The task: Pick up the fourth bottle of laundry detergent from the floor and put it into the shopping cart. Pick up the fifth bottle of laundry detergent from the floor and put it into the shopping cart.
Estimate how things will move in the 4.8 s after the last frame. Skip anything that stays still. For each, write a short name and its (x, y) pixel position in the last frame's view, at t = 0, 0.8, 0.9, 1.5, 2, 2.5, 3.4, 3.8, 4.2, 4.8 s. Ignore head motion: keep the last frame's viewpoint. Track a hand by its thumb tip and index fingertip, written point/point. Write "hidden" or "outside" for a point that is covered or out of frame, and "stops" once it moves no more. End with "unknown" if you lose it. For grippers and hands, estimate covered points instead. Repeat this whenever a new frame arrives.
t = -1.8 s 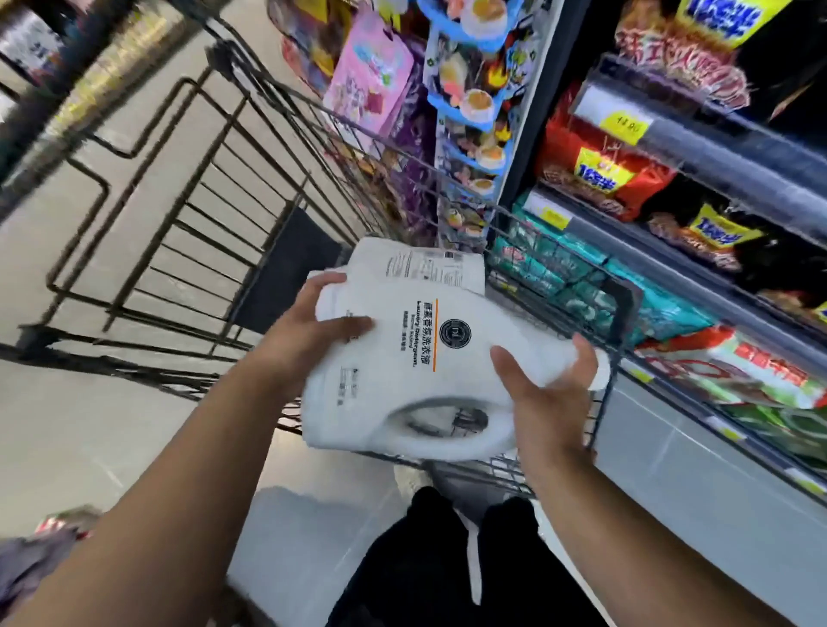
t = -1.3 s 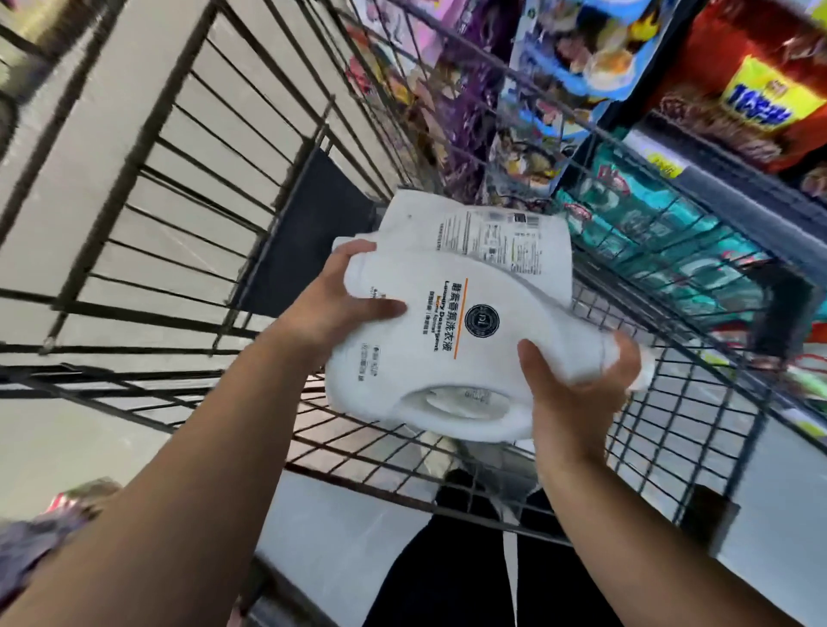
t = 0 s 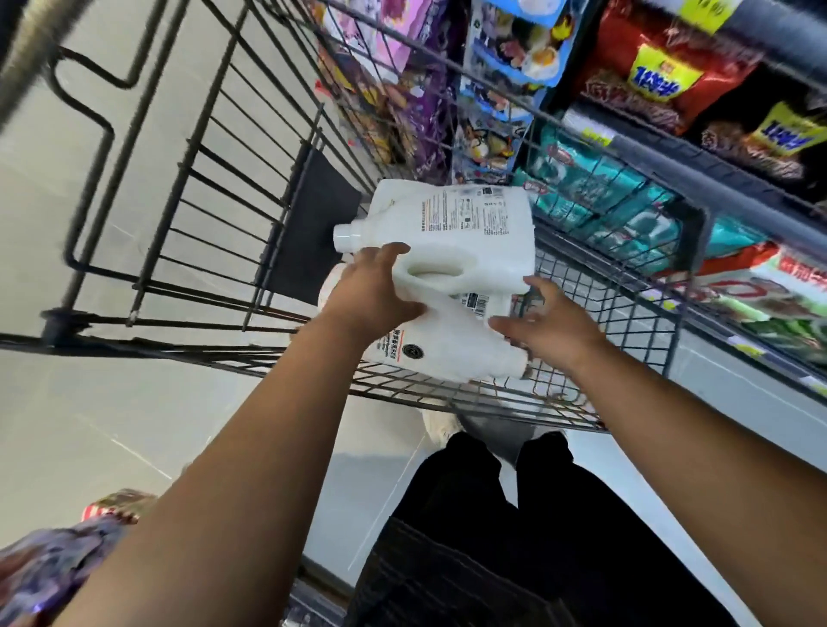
left hand: (433, 310)/(410, 248) outside outside unknown
right hand: (488, 318)/(524, 275) outside outside unknown

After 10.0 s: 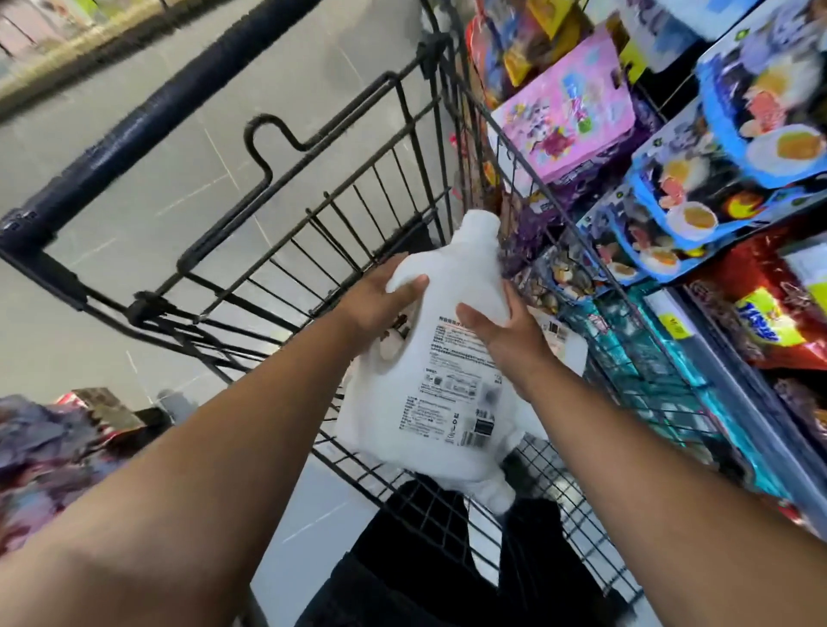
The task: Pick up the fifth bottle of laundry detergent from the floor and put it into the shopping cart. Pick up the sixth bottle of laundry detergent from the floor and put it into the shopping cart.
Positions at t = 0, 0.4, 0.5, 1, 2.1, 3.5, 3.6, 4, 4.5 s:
white laundry detergent bottle: (437, 362) (448, 349) (455, 338) (482, 340) hidden hidden hidden hidden hidden
left hand: (425, 276)/(419, 259) (452, 319)/(424, 275) (448, 318)/(425, 274) (529, 358)/(512, 285) unknown
right hand: (452, 304)/(489, 277) (457, 312)/(494, 288) (472, 319)/(507, 290) (595, 361)/(642, 322) unknown

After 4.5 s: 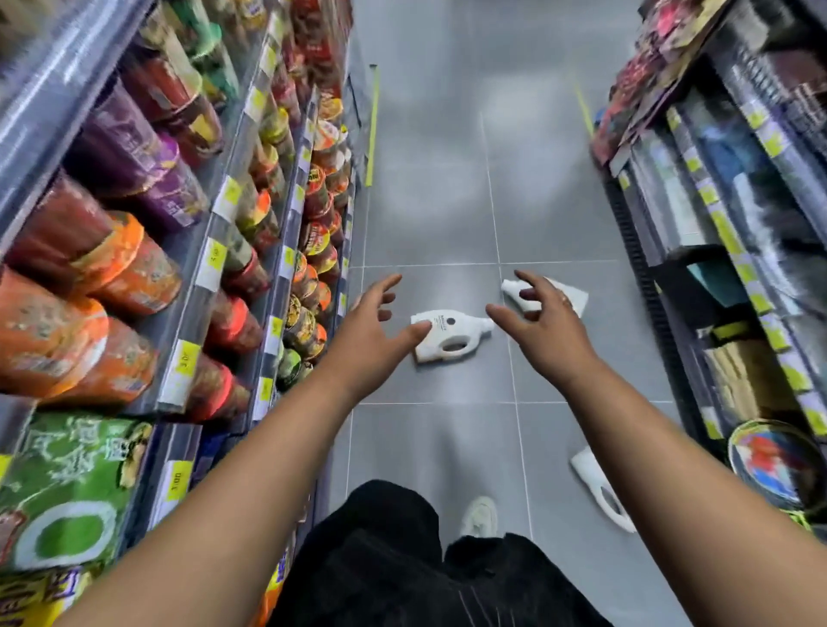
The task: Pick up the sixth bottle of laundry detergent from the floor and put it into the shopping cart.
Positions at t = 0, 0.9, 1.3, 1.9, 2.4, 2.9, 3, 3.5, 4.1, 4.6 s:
white laundry detergent bottle: (450, 335) (450, 335) (450, 335) (447, 333) (453, 320) (466, 259) (477, 234) (611, 55) outside hidden
left hand: (426, 320)/(401, 273) (436, 301)/(426, 281) (439, 322)/(430, 299) (429, 326)/(415, 317) (432, 315)/(423, 304) (444, 253)/(429, 237) (450, 233)/(434, 216) (556, 42)/(528, 3) outside unknown
right hand: (489, 303)/(512, 268) (469, 303)/(487, 291) (461, 330)/(480, 318) (457, 331)/(482, 325) (463, 319)/(487, 314) (482, 253)/(512, 243) (493, 231)/(526, 221) (653, 51)/(748, 25) unknown

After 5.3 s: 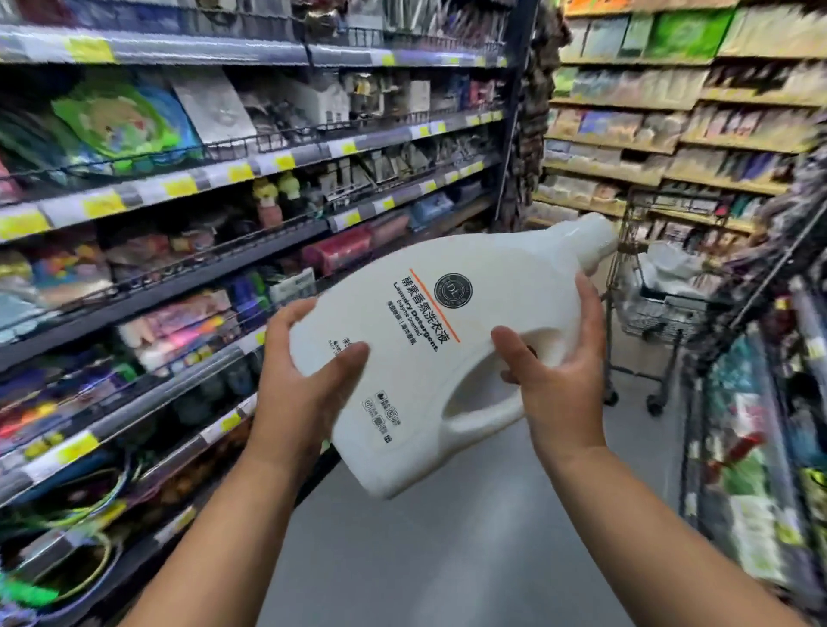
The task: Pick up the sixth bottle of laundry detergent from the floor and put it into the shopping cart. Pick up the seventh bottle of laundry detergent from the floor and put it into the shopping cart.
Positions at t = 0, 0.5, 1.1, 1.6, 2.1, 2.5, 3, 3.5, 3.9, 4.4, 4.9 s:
white laundry detergent bottle: (437, 346) (574, 262) (633, 234) (647, 235) (677, 238) (676, 245) (668, 255) (673, 266) (685, 262) stops
left hand: (379, 344)/(334, 301) (534, 228)/(517, 209) (616, 200)/(600, 189) (633, 192)/(627, 185) (668, 196)/(664, 191) (673, 202)/(669, 199) (667, 212)/(666, 214) (671, 220)/(669, 224) (673, 223)/(681, 220) (697, 223)/(713, 219) (701, 243)/(739, 242)
right hand: (504, 320)/(586, 264) (614, 233)/(680, 214) (669, 200)/(711, 191) (674, 200)/(709, 196) (705, 201)/(733, 209) (702, 208)/(727, 221) (692, 214)/(713, 229) (685, 228)/(710, 239) (686, 227)/(713, 235) (711, 221)/(741, 225) (696, 245)/(715, 258)

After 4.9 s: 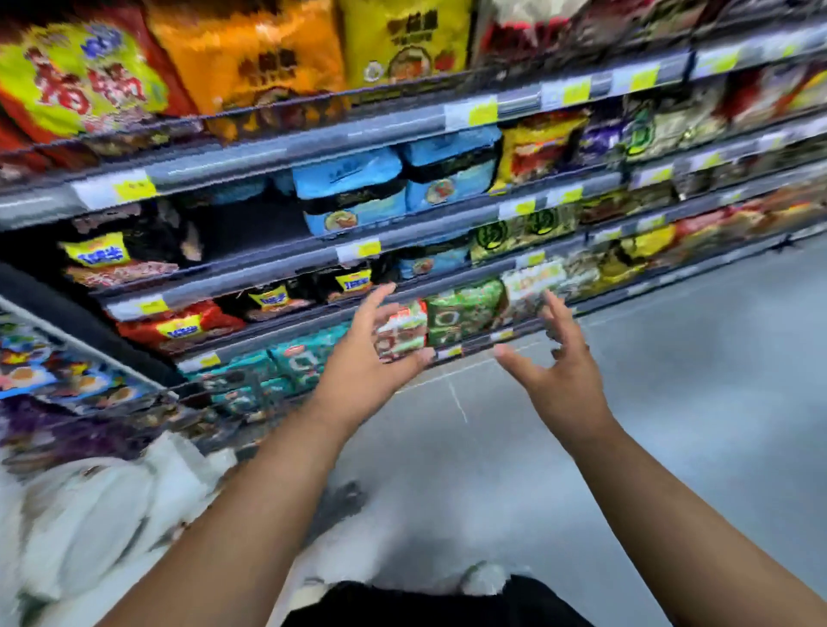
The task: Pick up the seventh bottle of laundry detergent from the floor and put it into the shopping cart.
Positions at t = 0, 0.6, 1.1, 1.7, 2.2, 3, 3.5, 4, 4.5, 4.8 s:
left hand: (433, 357)/(399, 288) (816, 287)/(820, 220) outside outside outside outside outside outside outside outside
right hand: (492, 347)/(542, 290) outside outside outside outside outside outside outside outside outside

